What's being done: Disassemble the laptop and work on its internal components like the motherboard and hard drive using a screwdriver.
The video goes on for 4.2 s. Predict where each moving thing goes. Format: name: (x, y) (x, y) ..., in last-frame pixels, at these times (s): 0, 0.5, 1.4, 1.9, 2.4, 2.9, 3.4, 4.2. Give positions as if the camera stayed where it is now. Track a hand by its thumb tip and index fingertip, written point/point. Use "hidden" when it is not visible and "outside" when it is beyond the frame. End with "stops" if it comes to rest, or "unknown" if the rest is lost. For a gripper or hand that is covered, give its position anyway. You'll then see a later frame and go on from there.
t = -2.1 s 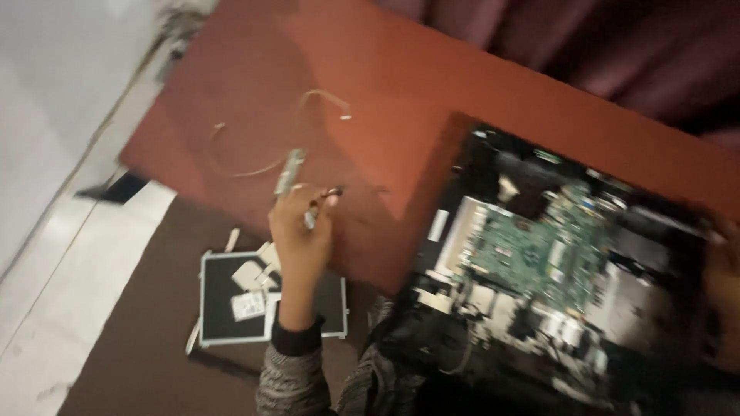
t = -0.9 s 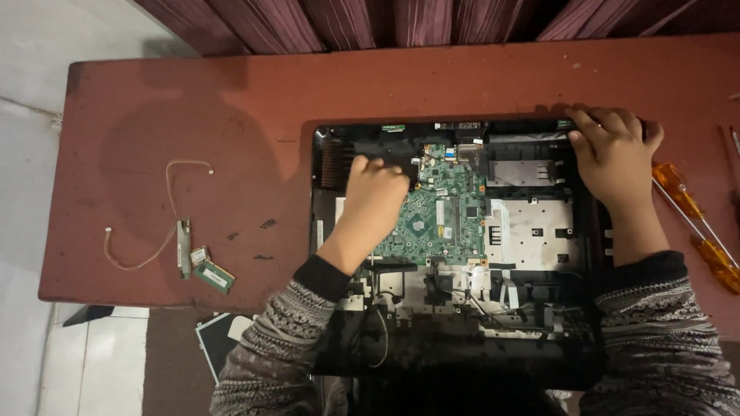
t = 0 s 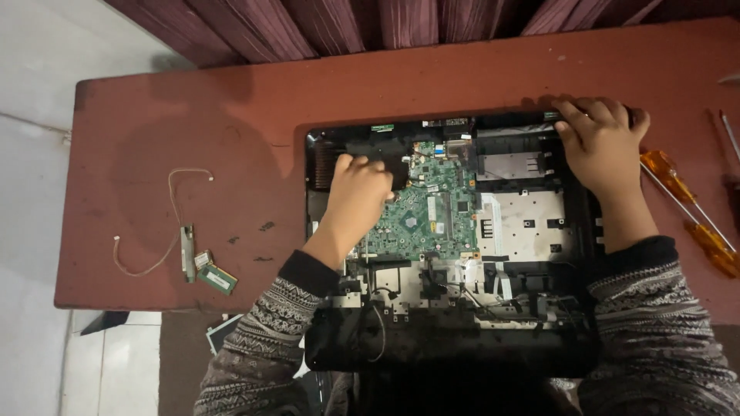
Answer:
left hand: (375, 196)/(383, 197) (389, 193)/(387, 193) (386, 206)/(383, 191) (388, 200)/(381, 201) (387, 196)/(383, 197) (392, 206)/(384, 194) (391, 198)/(382, 201) (391, 199)/(378, 202)

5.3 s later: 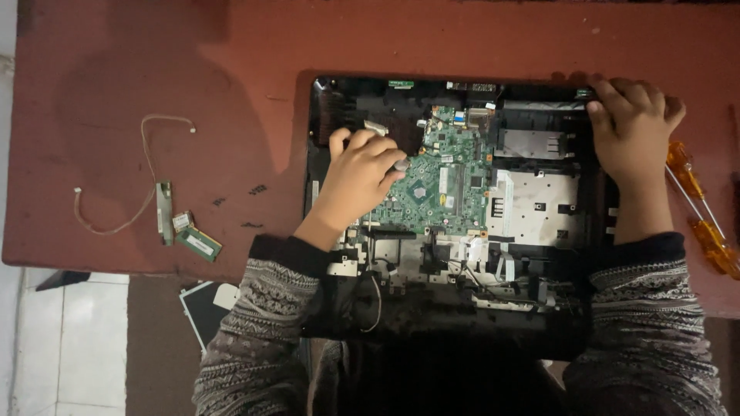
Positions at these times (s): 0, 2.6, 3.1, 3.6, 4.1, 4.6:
long narrow circuit board: (165, 213) (165, 213) (157, 202) (144, 207) (425, 240) (445, 261)
left hand: (401, 173)/(402, 156) (157, 279)/(143, 270) (162, 221)/(150, 225) (156, 228)/(143, 232) (420, 243)/(419, 236) (423, 256)/(423, 257)

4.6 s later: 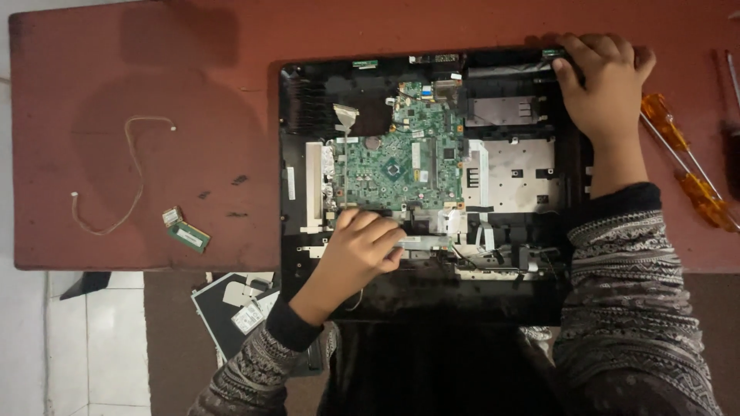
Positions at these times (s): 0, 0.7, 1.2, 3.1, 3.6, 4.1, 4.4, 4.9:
long narrow circuit board: (416, 243) (400, 258) (403, 259) (400, 262) (400, 262) (400, 262) hidden hidden
orange-handled screwdriver: (687, 173) (687, 173) (687, 173) (687, 173) (694, 183) (445, 404) (328, 330) (226, 248)
left hand: (395, 240)/(394, 241) (375, 250)/(383, 251) (374, 247)/(384, 253) (385, 310)/(372, 282) (432, 364)/(450, 351) (385, 328)/(368, 317) (241, 310)/(250, 299) (279, 310)/(279, 283)
right hand: (558, 63)/(560, 41) (556, 64)/(560, 41) (556, 63)/(560, 40) (715, 67)/(711, 66) (700, 188)/(702, 187) outside (309, 354)/(301, 343) (228, 251)/(219, 247)

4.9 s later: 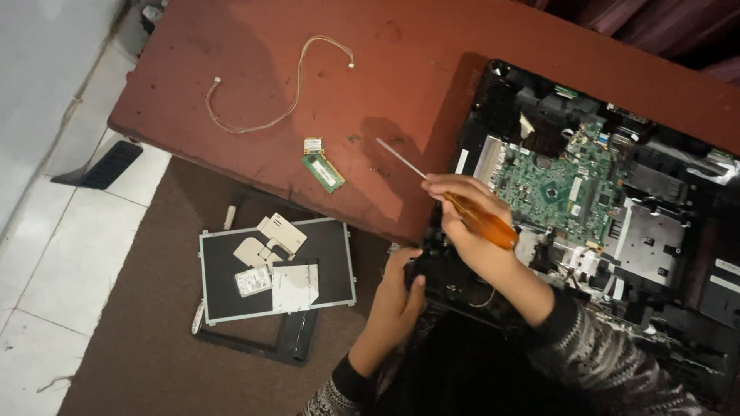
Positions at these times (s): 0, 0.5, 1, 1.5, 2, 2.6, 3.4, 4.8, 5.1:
orange-handled screwdriver: (446, 194) (420, 185) (419, 184) (447, 190) (519, 217) (654, 297) (715, 332) (709, 378) outside
tiny dark screw: (355, 139) (355, 139) (359, 136) (375, 141) (397, 176) (494, 243) (559, 262) hidden (609, 347)
left hand: (419, 277)/(418, 252) (421, 278)/(420, 253) (423, 277)/(420, 253) (424, 277)/(420, 254) (377, 223)/(376, 211) (471, 239)/(474, 227) (526, 258)/(540, 241) (564, 340)/(581, 344) (572, 342)/(592, 337)
right hand: (445, 198)/(433, 191) (421, 192)/(408, 183) (419, 192)/(404, 178) (442, 194)/(427, 185) (521, 215)/(488, 211) (682, 303)/(624, 292) outside/(680, 323) (627, 361)/(603, 354) (695, 399)/(670, 377)

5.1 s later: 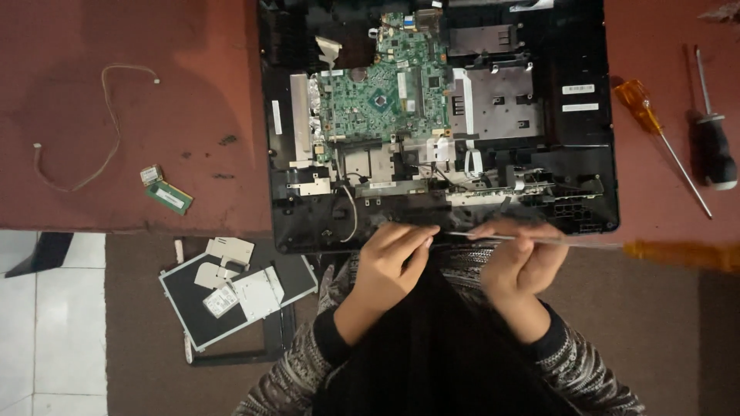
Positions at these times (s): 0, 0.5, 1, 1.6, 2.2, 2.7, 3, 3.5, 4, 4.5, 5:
orange-handled screwdriver: (629, 248) (565, 240) (566, 254) (588, 235) (519, 175) (515, 165) (508, 167) (475, 179) (471, 172) (463, 180) (460, 176)
tiny dark screw: (441, 232) (415, 241) (417, 239) (424, 234) (426, 181) (424, 180) (424, 178) hidden hidden hidden hidden
left hand: (430, 240)/(439, 228) (414, 243)/(421, 232) (414, 242)/(421, 231) (420, 243)/(422, 205) (431, 233)/(412, 194) (431, 233)/(412, 197) (432, 234)/(413, 196) (424, 223)/(413, 190) (416, 210)/(408, 196) (416, 206)/(409, 186) (434, 184)/(429, 179)
right hand: (533, 243)/(517, 231) (471, 243)/(466, 240) (469, 251)/(466, 247) (492, 239)/(484, 235) (463, 175)/(460, 180) (460, 171)/(457, 175) (458, 169)/(456, 174) (434, 183)/(436, 182) (448, 174)/(437, 179) (420, 180)/(444, 194) (430, 188)/(442, 177)

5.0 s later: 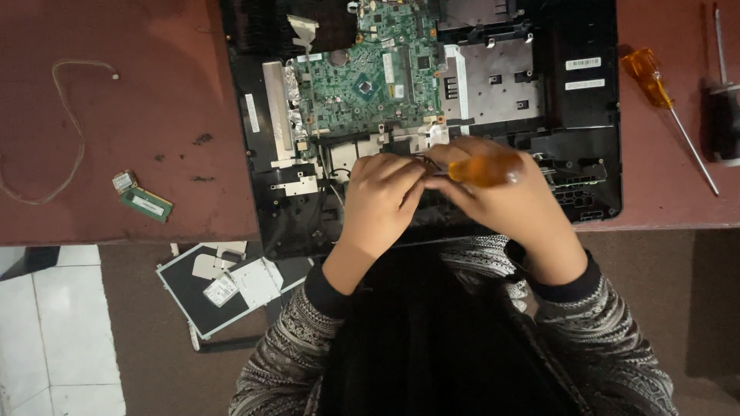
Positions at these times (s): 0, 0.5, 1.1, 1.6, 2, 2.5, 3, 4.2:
orange-handled screwdriver: (457, 171) (439, 170) (464, 173) (473, 170) (451, 188) (456, 185) (461, 182) (452, 174)
left hand: (429, 179)/(423, 174) (415, 175)/(419, 171) (427, 175)/(435, 180) (450, 196)/(449, 166) (423, 178)/(441, 175) (448, 197)/(469, 179) (448, 181)/(453, 171) (444, 179)/(473, 174)
right hand: (425, 187)/(437, 174) (415, 183)/(431, 176) (533, 228)/(549, 101) (473, 191)/(514, 154) (506, 208)/(463, 178) (451, 235)/(491, 145) (451, 195)/(492, 185) (525, 155)/(461, 152)

